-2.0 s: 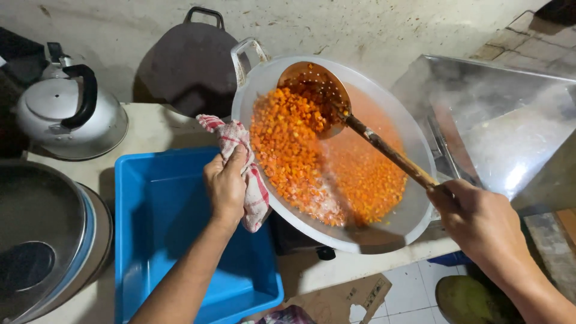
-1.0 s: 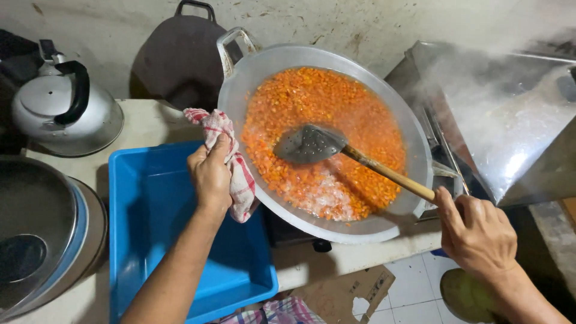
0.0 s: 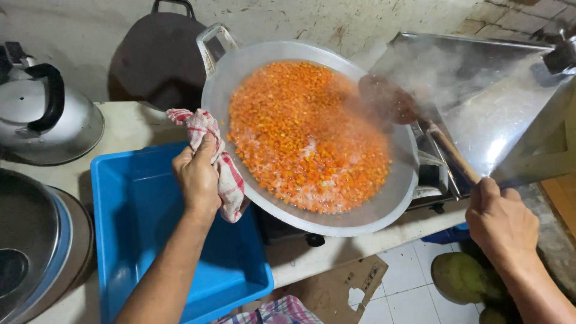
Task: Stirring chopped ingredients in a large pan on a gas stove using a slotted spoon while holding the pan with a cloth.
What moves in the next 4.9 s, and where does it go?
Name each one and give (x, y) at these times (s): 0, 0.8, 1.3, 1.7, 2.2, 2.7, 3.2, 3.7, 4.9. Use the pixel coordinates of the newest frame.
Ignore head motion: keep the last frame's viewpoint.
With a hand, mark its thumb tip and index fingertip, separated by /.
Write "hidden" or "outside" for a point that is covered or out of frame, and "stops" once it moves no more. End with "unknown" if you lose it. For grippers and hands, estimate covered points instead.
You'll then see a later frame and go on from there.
slotted metal spoon with wooden handle: (429, 127) (376, 177) (360, 141) (382, 95) (361, 92) (326, 130) (343, 145) (366, 179) (331, 175)
right hand: (479, 189)/(482, 197) (422, 217)/(431, 233) (429, 208)/(422, 217) (449, 184)/(457, 203) (406, 133)/(409, 151) (384, 164)/(387, 181) (423, 209)/(434, 231) (437, 234)/(449, 262) (402, 221)/(416, 244)

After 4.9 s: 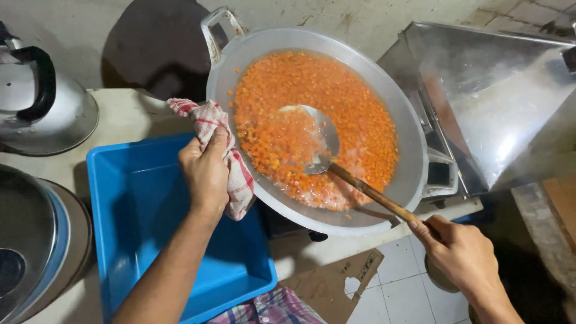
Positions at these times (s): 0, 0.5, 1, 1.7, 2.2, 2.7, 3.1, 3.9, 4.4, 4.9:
slotted metal spoon with wooden handle: (338, 171) (372, 132) (451, 117) (397, 196) (357, 197) (359, 145) (345, 122) (344, 59) (322, 123) (391, 150)
red and white checked cloth: (226, 153) (216, 165) (226, 175) (234, 177) (237, 176) (236, 174) (235, 173) (233, 175) stops
left hand: (220, 128)/(228, 134) (190, 138)/(207, 131) (210, 157)/(211, 149) (223, 154)/(225, 155) (225, 153)/(232, 162) (225, 152)/(231, 158) (224, 151)/(229, 155) (222, 151)/(227, 153) (221, 150)/(226, 150) (219, 152)/(222, 150)
right hand: (411, 221)/(424, 243) (444, 210)/(466, 219) (508, 190)/(528, 212) (459, 236)/(483, 265) (413, 232)/(442, 256) (429, 205)/(453, 228) (417, 181)/(422, 204) (421, 111)/(427, 92) (424, 153)/(432, 167) (492, 197)/(517, 222)

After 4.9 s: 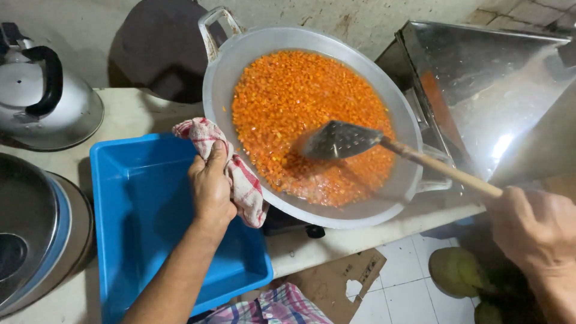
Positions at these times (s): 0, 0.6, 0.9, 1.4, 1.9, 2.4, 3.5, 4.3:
slotted metal spoon with wooden handle: (389, 144) (436, 131) (399, 162) (373, 177) (366, 144) (357, 112) (362, 150) (361, 155)
red and white checked cloth: (229, 167) (231, 167) (232, 167) (235, 166) (236, 165) (236, 165) (226, 185) (226, 190)
left hand: (217, 143)/(222, 142) (218, 144)/(224, 144) (220, 145)/(226, 141) (225, 145)/(230, 144) (226, 144)/(232, 150) (223, 142)/(228, 140) (206, 155)/(214, 147) (206, 166)/(213, 149)
right hand: (489, 189)/(514, 215) (481, 177)/(495, 200) (446, 190)/(447, 213) (416, 199)/(442, 218) (433, 185)/(437, 205) (423, 164)/(424, 182) (428, 225)/(421, 209) (441, 275)/(462, 257)

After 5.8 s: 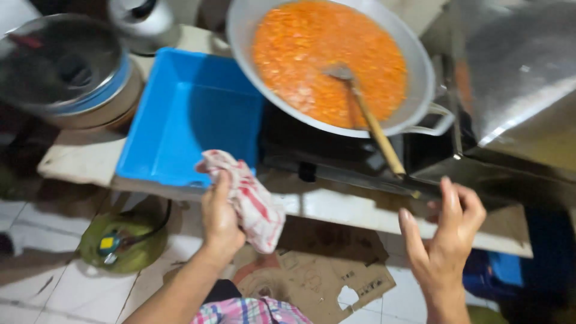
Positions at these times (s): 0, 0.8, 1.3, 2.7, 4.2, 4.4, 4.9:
slotted metal spoon with wooden handle: (359, 98) (366, 52) outside (360, 59) (393, 96) (383, 100) (370, 65)
red and white checked cloth: (246, 198) (264, 128) (271, 115) stops
left hand: (223, 171)/(234, 165) (243, 102)/(252, 109) (260, 95)/(257, 98) (270, 94)/(269, 99) (273, 94)/(269, 97) stops
right hand: (407, 214)/(442, 184) (428, 82)/(438, 83) (494, 40)/(500, 46) (418, 91)/(431, 104) (425, 111)/(445, 133) (422, 120)/(434, 133) (426, 103)/(436, 116)

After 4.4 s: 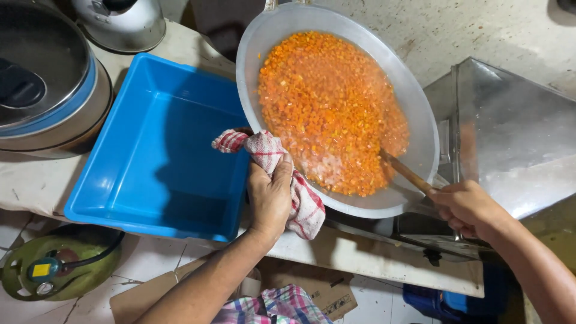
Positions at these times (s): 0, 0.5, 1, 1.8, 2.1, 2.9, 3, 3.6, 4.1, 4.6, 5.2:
slotted metal spoon with wooden handle: (389, 158) (383, 123) (382, 111) (458, 122) (432, 147) (414, 150) (413, 150) (415, 152) (410, 158) (398, 150) (396, 119)
red and white checked cloth: (284, 178) (283, 177) (284, 176) (279, 179) (280, 179) (291, 197) stops
left hand: (286, 156)/(276, 147) (284, 154)/(276, 150) (283, 154)/(276, 151) (276, 154)/(274, 149) (277, 155)/(272, 149) (282, 173)/(277, 166) (283, 173)/(278, 167) (283, 170)/(282, 164) (283, 172)/(279, 164) (284, 173)/(282, 168) (285, 170)/(281, 164)
right hand: (429, 191)/(440, 209) (439, 180)/(448, 197) (445, 180)/(449, 202) (507, 185)/(513, 206) (475, 194)/(486, 219) (469, 194)/(478, 215) (470, 194)/(477, 213) (470, 190)/(480, 215) (459, 195)/(470, 218) (459, 207)/(466, 219) (461, 188)/(463, 209)

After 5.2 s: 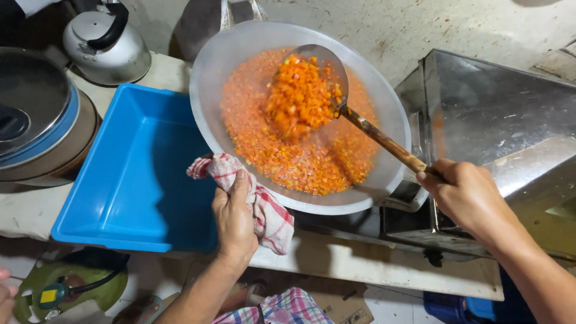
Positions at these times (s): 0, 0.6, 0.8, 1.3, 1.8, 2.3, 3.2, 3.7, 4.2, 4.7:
slotted metal spoon with wooden handle: (349, 114) (387, 70) (363, 79) (327, 114) (337, 123) (369, 106) (374, 175) (351, 143) (348, 119) (398, 105)
red and white checked cloth: (251, 197) (243, 193) (244, 192) (246, 192) (246, 191) (223, 173) (223, 172) stops
left hand: (239, 173)/(241, 169) (233, 169)/(235, 169) (235, 170)/(235, 166) (240, 168)/(241, 172) (238, 167)/(240, 166) (202, 144)/(209, 144) (221, 149)/(225, 152) (224, 149)/(227, 155) (216, 144)/(219, 144) (214, 145)/(219, 147)
right hand: (421, 176)/(427, 197) (442, 131)/(443, 132) (409, 122)/(410, 131) (372, 146)/(385, 160) (402, 177)/(410, 195) (435, 176)/(451, 200) (420, 201)/(435, 226) (414, 190)/(420, 207) (410, 175)/(417, 193) (441, 155)/(452, 179)

